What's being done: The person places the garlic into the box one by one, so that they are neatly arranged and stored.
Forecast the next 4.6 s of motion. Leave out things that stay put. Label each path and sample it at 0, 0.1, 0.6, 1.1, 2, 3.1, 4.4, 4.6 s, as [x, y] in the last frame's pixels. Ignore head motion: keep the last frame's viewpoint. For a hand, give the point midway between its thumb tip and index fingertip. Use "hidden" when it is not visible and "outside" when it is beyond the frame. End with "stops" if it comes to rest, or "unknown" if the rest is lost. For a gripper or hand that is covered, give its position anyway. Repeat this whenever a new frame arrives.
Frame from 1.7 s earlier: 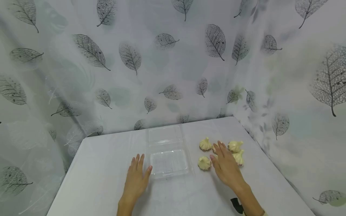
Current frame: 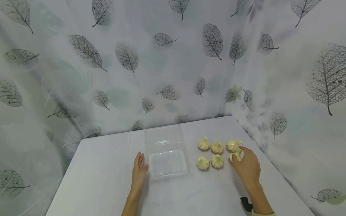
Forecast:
white garlic bulb: [235, 157] [235, 157] [234, 159] [233, 159] [217, 149] [200, 148] [182, 146] [180, 147]
right hand: [239, 151] [240, 151] [240, 151] [239, 152] [224, 144] [205, 142] [187, 141] [185, 141]

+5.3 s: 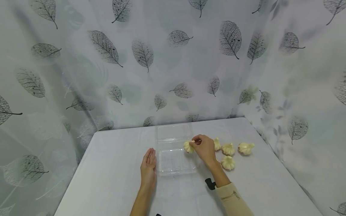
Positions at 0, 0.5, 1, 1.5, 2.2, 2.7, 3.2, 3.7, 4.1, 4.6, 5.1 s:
right hand: [193, 142] [191, 143] [191, 141] [192, 142] [200, 141] [209, 144] [220, 149] [229, 154] [232, 157] [231, 158] [233, 153]

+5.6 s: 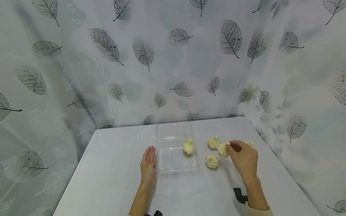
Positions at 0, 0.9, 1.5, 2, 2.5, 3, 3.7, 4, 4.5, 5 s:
white garlic bulb: [224, 150] [209, 145] [197, 143] [189, 143] [183, 144] [180, 145] [177, 147] [176, 149] stops
right hand: [230, 145] [215, 139] [201, 138] [194, 138] [187, 138] [183, 140] [180, 142] [180, 144] [180, 144] [184, 143]

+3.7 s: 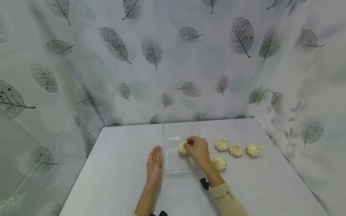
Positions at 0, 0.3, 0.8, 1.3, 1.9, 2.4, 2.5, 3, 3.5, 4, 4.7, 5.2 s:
white garlic bulb: [220, 164] [220, 164] [220, 164] [220, 164] [220, 164] [220, 164] [220, 164] [219, 164] [219, 161] [217, 158] [207, 155] [199, 154]
right hand: [187, 143] [187, 144] [187, 145] [191, 144] [205, 145] [214, 157] [214, 158] [217, 160] [220, 157] [219, 153] [208, 150] [200, 149]

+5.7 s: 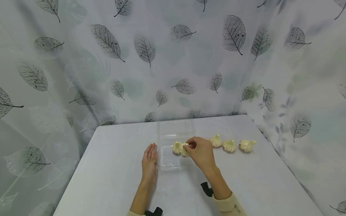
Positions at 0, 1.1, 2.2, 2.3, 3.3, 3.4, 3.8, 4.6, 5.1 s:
white garlic bulb: [185, 150] [172, 150] [166, 147] stops
right hand: [186, 146] [174, 145] [168, 143] [167, 143] [165, 143] [165, 143] [166, 145] [180, 140] [193, 138]

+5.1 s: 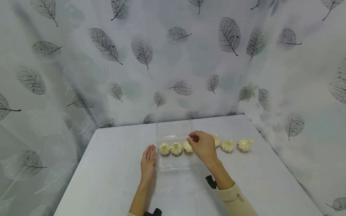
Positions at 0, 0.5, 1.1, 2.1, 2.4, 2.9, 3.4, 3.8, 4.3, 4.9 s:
white garlic bulb: [244, 145] [244, 145] [244, 145] [244, 145] [244, 145] [243, 146] [243, 145] [243, 144] [243, 137] [237, 134]
right hand: [190, 138] [206, 136] [221, 134] [242, 135] [248, 136] [252, 141] [252, 142] [252, 141] [252, 134] [246, 131]

